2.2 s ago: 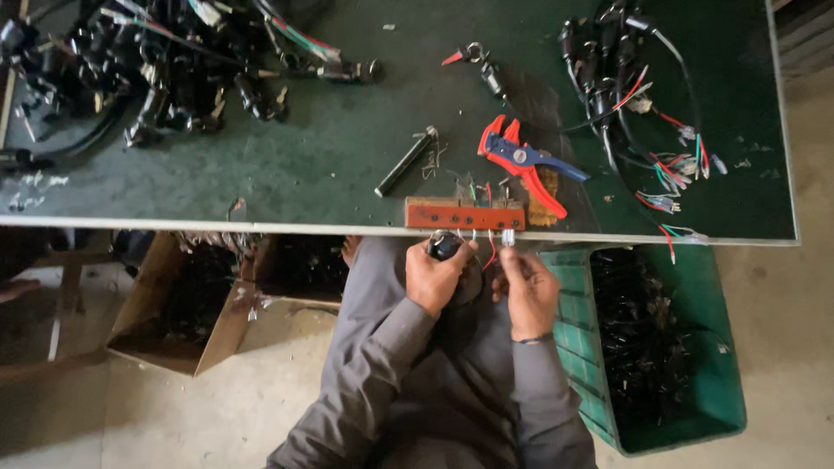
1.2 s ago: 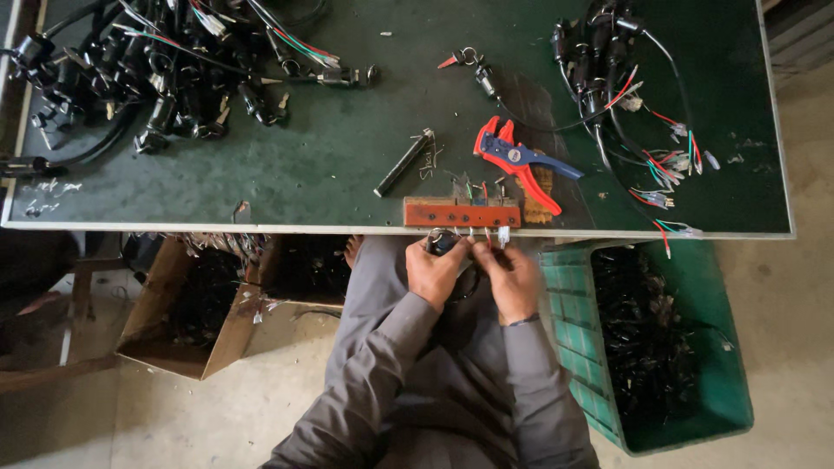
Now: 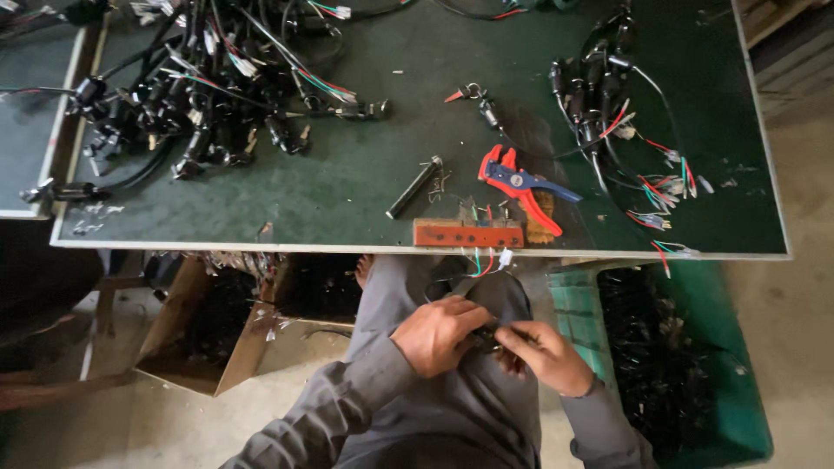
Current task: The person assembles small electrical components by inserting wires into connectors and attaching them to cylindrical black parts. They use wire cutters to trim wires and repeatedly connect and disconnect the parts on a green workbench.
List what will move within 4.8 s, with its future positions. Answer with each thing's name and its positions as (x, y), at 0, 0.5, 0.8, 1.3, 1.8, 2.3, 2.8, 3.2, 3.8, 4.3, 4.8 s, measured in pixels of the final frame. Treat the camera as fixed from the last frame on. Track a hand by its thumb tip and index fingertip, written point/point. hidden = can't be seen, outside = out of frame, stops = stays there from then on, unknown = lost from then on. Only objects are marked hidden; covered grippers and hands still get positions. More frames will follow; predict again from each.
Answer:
black ignition switch with wires: (477, 337) (476, 345) (451, 344) (463, 338) (473, 355) (480, 334) (491, 190) (498, 93) stops
black ignition switch with wires: (356, 111) (356, 111) (356, 111) (356, 111) (356, 111) (356, 111) (357, 99) (384, 175) (439, 327) (421, 339) (428, 342)
small black-headed keys: (500, 341) (512, 349) (549, 407) (519, 346) (499, 363) (492, 262) (485, 157) (479, 71) stops
left hand: (469, 347)/(488, 324) (468, 352)/(486, 331) (459, 362)/(475, 339) (468, 355)/(482, 323) (461, 363)/(489, 331) (484, 354)/(479, 315) (383, 105)/(357, 75) (420, 264)/(417, 247) (463, 348)/(462, 321) (456, 343)/(458, 323) (466, 345)/(462, 339)
right hand: (500, 337)/(500, 358) (489, 367)/(500, 347) (534, 417)/(539, 395) (518, 342)/(524, 333) (497, 352)/(500, 374) (492, 390)/(486, 383) (611, 196)/(621, 178) (522, 320)/(520, 302) (470, 358)/(466, 378) (478, 357)/(477, 350) (472, 349)/(469, 347)

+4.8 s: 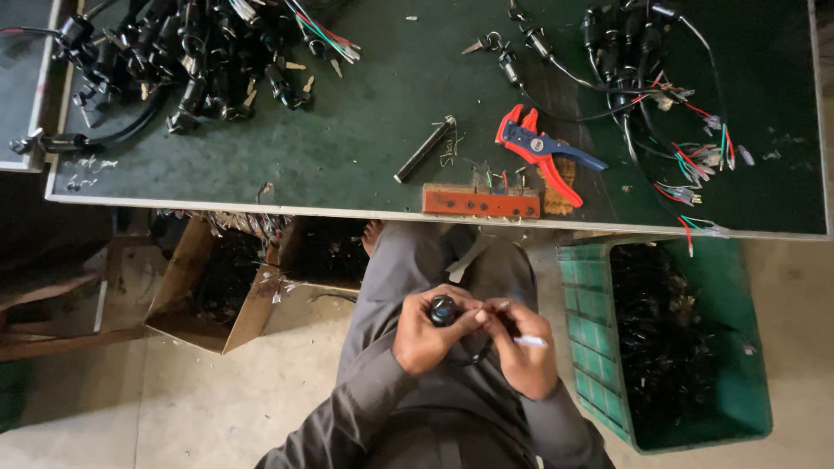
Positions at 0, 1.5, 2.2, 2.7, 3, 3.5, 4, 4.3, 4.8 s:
black ignition switch with wires: (442, 310) (441, 235) (439, 234) (441, 234) (441, 235) (446, 230) stops
left hand: (481, 315)/(477, 308) (474, 232)/(471, 240) (475, 228)/(474, 237) (475, 228)/(474, 237) (476, 228)/(474, 239) (478, 228)/(476, 236) stops
right hand: (486, 319)/(483, 316) (497, 236)/(502, 236) (526, 227)/(524, 223) (507, 223)/(506, 234) (507, 221)/(501, 235) (508, 220)/(502, 237) (504, 231)/(497, 239) (496, 232)/(493, 229) (488, 235)/(481, 232)

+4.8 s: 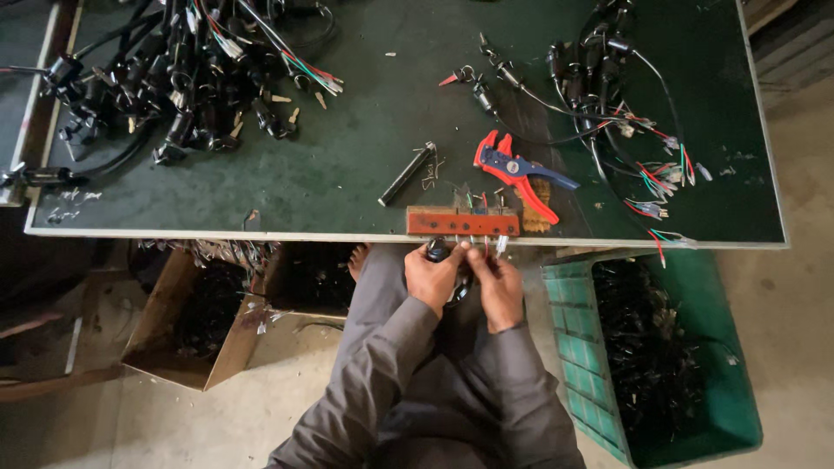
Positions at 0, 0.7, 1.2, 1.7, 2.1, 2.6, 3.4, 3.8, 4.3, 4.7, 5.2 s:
black ignition switch with wires: (437, 249) (478, 329) (484, 357) (451, 344) (468, 342) (490, 362) hidden hidden hidden hidden hidden
black ignition switch with wires: hidden hidden hidden hidden hidden hidden hidden hidden hidden (363, 142) (465, 395)
bunch of black wired ignition switches: (180, 81) (180, 81) (180, 81) (180, 81) (180, 81) (180, 81) (180, 81) (204, 55) (245, 105) (237, 157) (237, 157)
small black-headed keys: hidden (501, 334) (513, 362) (573, 397) (536, 358) (522, 358) hidden hidden hidden hidden hidden
left hand: (463, 245)/(459, 248) (486, 354)/(492, 323) (472, 366)/(484, 349) (459, 361)/(471, 337) (472, 355)/(487, 325) (482, 388)/(510, 353) (306, 60)/(289, 49) (276, 44)/(195, 7) (324, 114)/(285, 75) (398, 171)/(407, 141) (486, 428)/(490, 391)
right hand: (472, 252)/(466, 251) (508, 333)/(502, 314) (505, 363)/(508, 355) (552, 409)/(559, 405) (527, 352)/(530, 344) (530, 354)/(521, 350) (598, 223)/(599, 214) (565, 336)/(569, 334) (524, 343)/(525, 335) (546, 356)/(548, 341) (542, 341)/(519, 346)

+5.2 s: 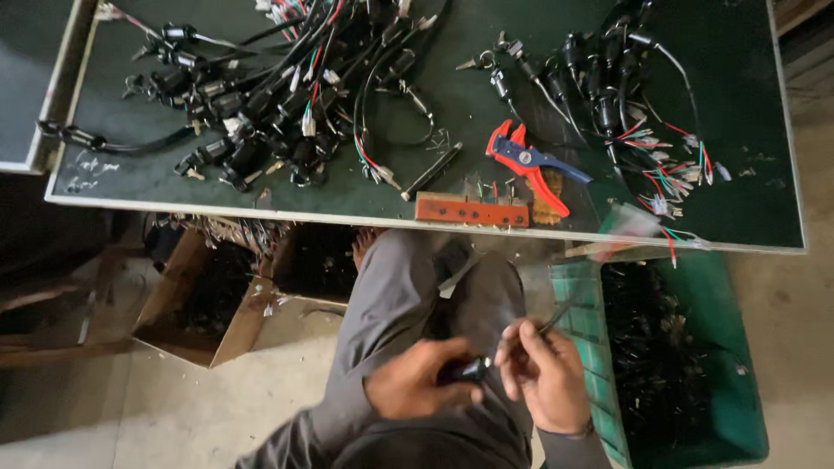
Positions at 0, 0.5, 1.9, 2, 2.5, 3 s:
black ignition switch with wires: (461, 371) (438, 322) (436, 325) (435, 325) (443, 300) (437, 256)
left hand: (480, 403)/(487, 369) (463, 336)/(465, 302) (474, 326)/(473, 316) (477, 323)/(472, 319) (481, 299)/(483, 290) (466, 241)/(469, 239)
right hand: (541, 324)/(518, 329) (509, 332)/(497, 331) (484, 357)/(490, 335) (488, 342)/(492, 330) (496, 292)/(492, 293) (483, 243)/(487, 248)

